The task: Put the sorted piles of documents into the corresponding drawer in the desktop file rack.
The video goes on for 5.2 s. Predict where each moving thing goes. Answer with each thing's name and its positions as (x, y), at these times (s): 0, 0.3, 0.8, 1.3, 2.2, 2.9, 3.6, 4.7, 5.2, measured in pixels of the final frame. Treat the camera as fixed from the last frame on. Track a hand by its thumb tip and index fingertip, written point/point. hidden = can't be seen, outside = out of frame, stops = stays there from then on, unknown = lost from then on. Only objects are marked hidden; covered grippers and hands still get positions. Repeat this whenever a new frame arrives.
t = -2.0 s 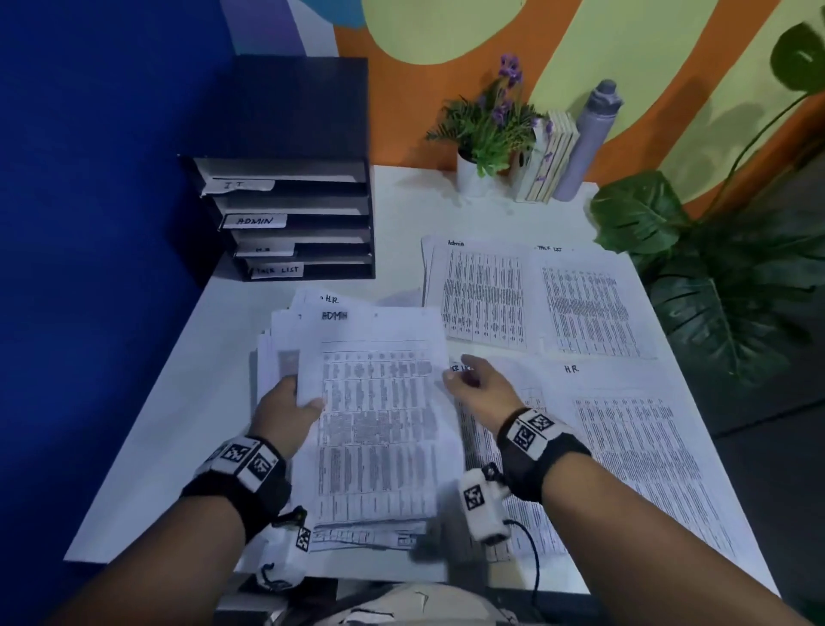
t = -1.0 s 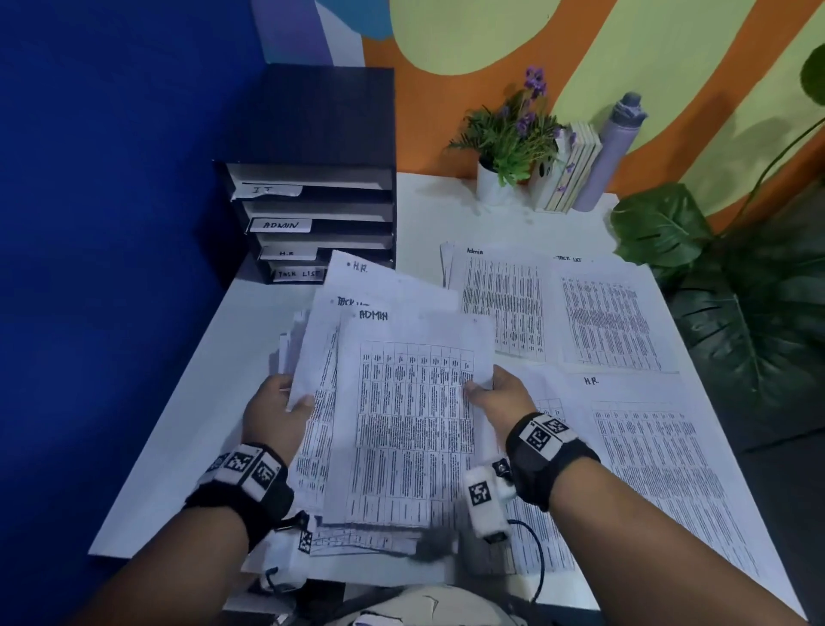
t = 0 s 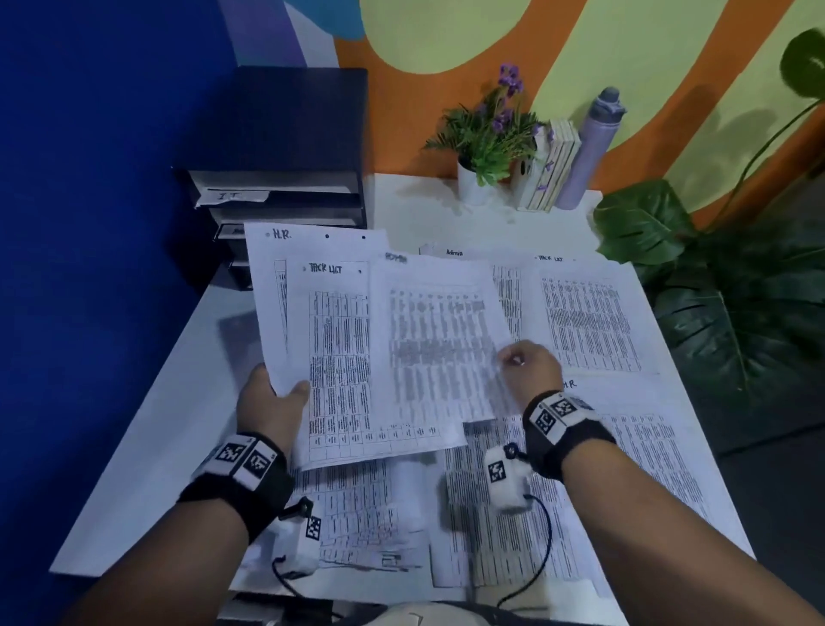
printed sheet headed Admin: (441, 342) (487, 303) (490, 286) (490, 295) stops
printed sheets headed Task List: (342, 361) (367, 371) (394, 360) (419, 343) (505, 327) (605, 285) (599, 309) stops
printed sheet headed H.R.: (277, 310) (285, 317) (315, 304) (340, 284) (393, 300) (402, 307) (475, 342) (646, 467) (651, 465)
left hand: (303, 380)/(293, 371) (302, 385)/(289, 377) (335, 371)/(315, 362) (364, 355)/(344, 355) (407, 362)/(400, 353) (365, 350)/(356, 352) (429, 377)/(422, 376) (376, 438)/(340, 392) (365, 449)/(331, 394)
right hand: (513, 365)/(497, 359) (542, 342)/(528, 312) (480, 333)/(486, 327) (504, 349)/(497, 358) (578, 360)/(586, 367) (670, 325)/(665, 308) (530, 358)/(533, 337) (594, 486)/(587, 433) (491, 457)/(482, 406)

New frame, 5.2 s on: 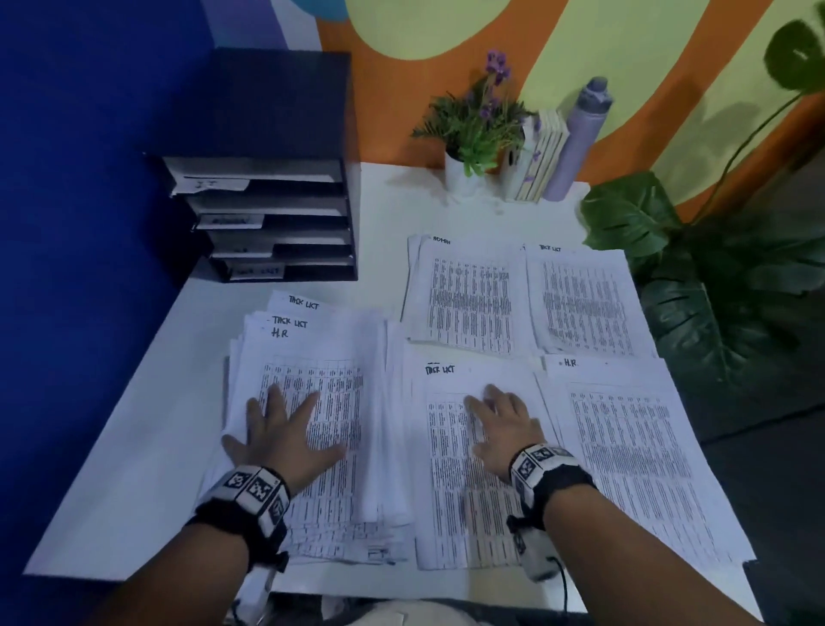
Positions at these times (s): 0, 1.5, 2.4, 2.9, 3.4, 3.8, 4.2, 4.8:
printed sheet headed H.R.: (312, 432) (346, 438) (336, 390) (382, 353) (559, 396) (628, 476) stops
printed sheets headed Task List: (294, 320) (274, 390) (284, 339) (290, 310) (429, 367) (467, 377) (477, 374) (527, 296)
left hand: (348, 443)/(313, 389) (259, 412)/(230, 355) (286, 392)/(270, 370) (325, 368)/(316, 354) (393, 367)/(383, 360) (433, 375)/(414, 364) (406, 349)/(404, 348) (402, 343)/(382, 316)
right hand: (475, 448)/(466, 398) (426, 399)/(441, 406) (408, 376)/(423, 356) (469, 373)/(470, 372) (626, 404)/(610, 403) (622, 391)/(620, 381) (555, 371)/(571, 378) (604, 340)/(614, 311)

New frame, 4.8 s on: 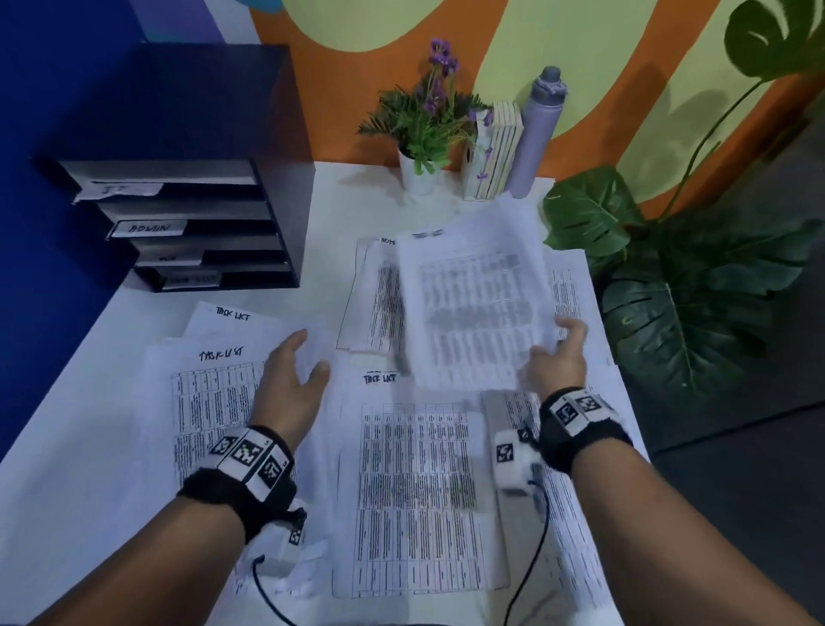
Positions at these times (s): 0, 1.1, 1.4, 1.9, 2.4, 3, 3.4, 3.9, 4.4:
printed sheets headed Task List: (474, 303) (534, 305) stops
printed sheet headed Task List: (219, 413) (219, 413) (219, 413) (217, 478) (253, 436) (259, 452) (308, 414) (285, 400) (356, 327)
printed sheet headed I.T.: hidden hidden hidden hidden hidden (283, 317) (322, 287) (291, 281) (263, 320)
printed sheets headed H.R.: hidden hidden hidden hidden hidden (167, 371) (180, 390) (201, 359) (219, 306)
left hand: (324, 359)/(304, 330) (278, 461)/(275, 401) (263, 471)/(245, 400) (226, 457)/(214, 403) (176, 430)/(180, 411) (180, 415)/(171, 406) (178, 410)/(159, 355) (215, 401)/(210, 407) (245, 349)/(242, 365)
right hand: (547, 352)/(558, 320) (521, 428)/(511, 409) (395, 401)/(399, 387) (338, 424)/(341, 422) (367, 411)/(364, 415) (365, 423)/(359, 411) (380, 406)/(374, 389) (347, 415)/(382, 374) (450, 389)/(434, 358)

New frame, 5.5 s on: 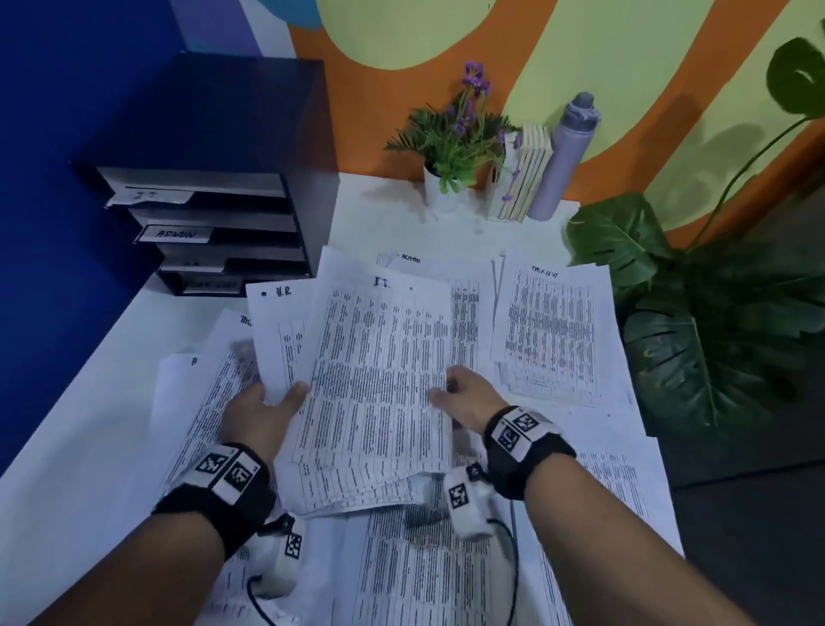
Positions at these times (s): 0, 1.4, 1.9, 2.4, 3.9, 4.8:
printed sheet headed I.T.: (376, 368) (388, 527) hidden hidden hidden hidden
printed sheets headed H.R.: (281, 348) (207, 356) (316, 462) (264, 412) (324, 378) (342, 386)
small pile of Task List sheets: (425, 561) (425, 561) (432, 531) (438, 498) (566, 331) (566, 328)
left hand: (300, 378)/(298, 389) (165, 391)/(167, 397) (277, 418)/(279, 441) (214, 416)/(231, 416) (260, 380)/(268, 362) (287, 392)/(304, 383)
right hand: (425, 386)/(439, 387) (512, 524)/(525, 458) (417, 468)/(408, 457) (445, 527)/(477, 488) (679, 347)/(635, 322) (421, 360)/(420, 342)

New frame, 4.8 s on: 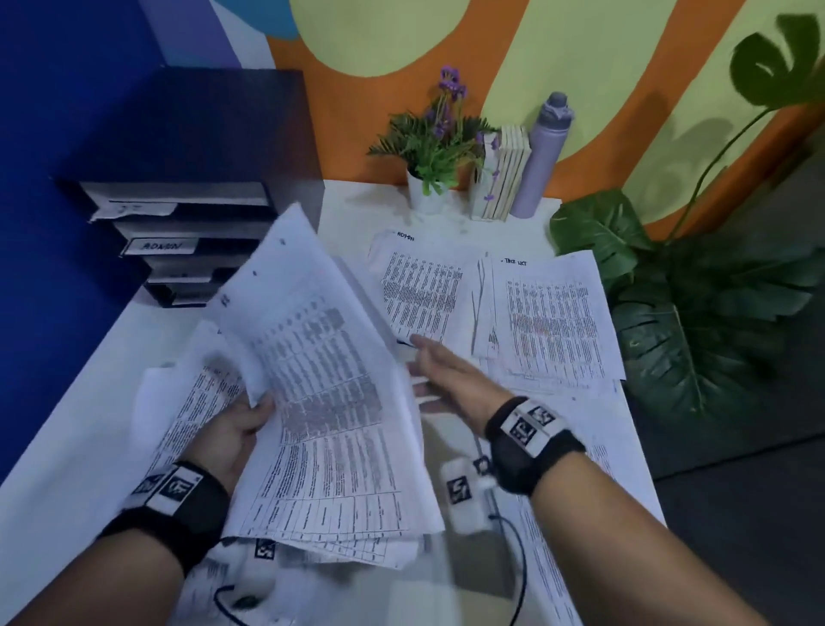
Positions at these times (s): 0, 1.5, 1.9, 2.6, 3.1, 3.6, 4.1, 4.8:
printed sheets headed H.R.: (329, 387) (292, 433) (339, 453) (434, 464) (592, 521) (583, 511) stops
printed sheet headed Task List: hidden hidden (166, 464) (166, 464) (166, 464) (166, 464) (161, 513) (124, 565)
left hand: (275, 396)/(293, 387) (235, 414)/(243, 403) (276, 406)/(274, 406) (356, 438)/(358, 414) (419, 558)/(434, 520) (384, 464)/(392, 419) (231, 514)/(228, 460) (180, 498)/(124, 446)
right hand: (406, 358)/(406, 341) (467, 472)/(486, 435) (428, 446)/(433, 442) (513, 450)/(522, 409) (544, 512)/(533, 460) (477, 451)/(475, 419) (284, 452)/(308, 463) (284, 480)/(294, 468)

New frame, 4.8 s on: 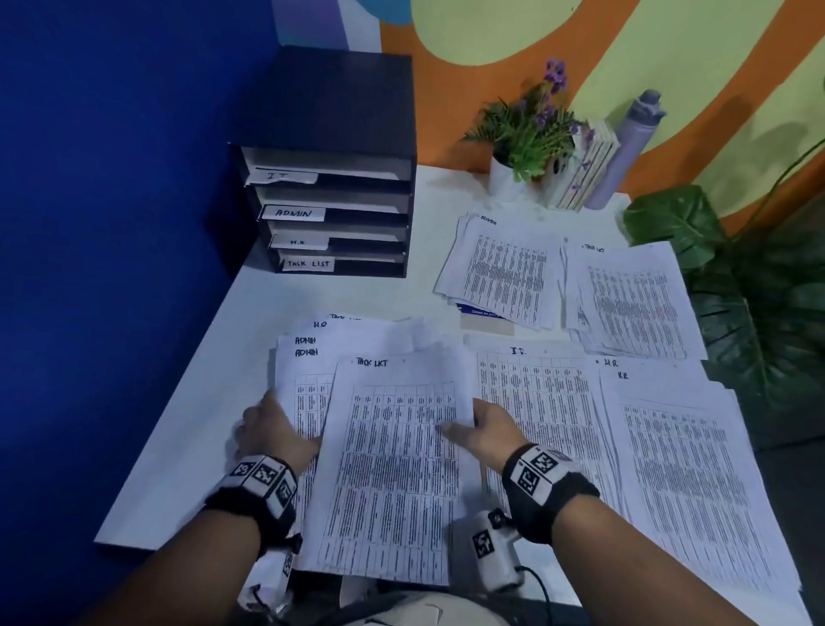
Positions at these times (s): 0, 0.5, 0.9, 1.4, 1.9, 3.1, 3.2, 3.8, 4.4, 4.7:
printed sheet headed Task List: (389, 462) (412, 458) (468, 376) (534, 329) (643, 280) (636, 301) stops
printed sheets headed Admin: (309, 394) (342, 371) (375, 318) (433, 314) (507, 323) (482, 374) (477, 375) (527, 277) stops
printed sheet headed Admin: hidden hidden (337, 376) (337, 376) (337, 376) (337, 376) (337, 376) (337, 376) (337, 376) (389, 427)
left hand: (329, 439)/(273, 391) (335, 422)/(328, 385) (401, 381)/(392, 342) (428, 339)/(420, 325) (463, 338)/(449, 326) (411, 355)/(408, 362) (412, 352)/(407, 358) (366, 381)/(338, 342) (361, 421)/(331, 374) (356, 419)/(332, 381)
right hand: (438, 423)/(443, 414) (466, 414)/(469, 418) (518, 343)/(524, 322) (584, 365)/(589, 365) (696, 335)/(687, 311) (533, 361)/(532, 349) (530, 360)/(526, 345) (580, 325)/(577, 314) (533, 316)/(540, 290) (436, 388)/(443, 393)

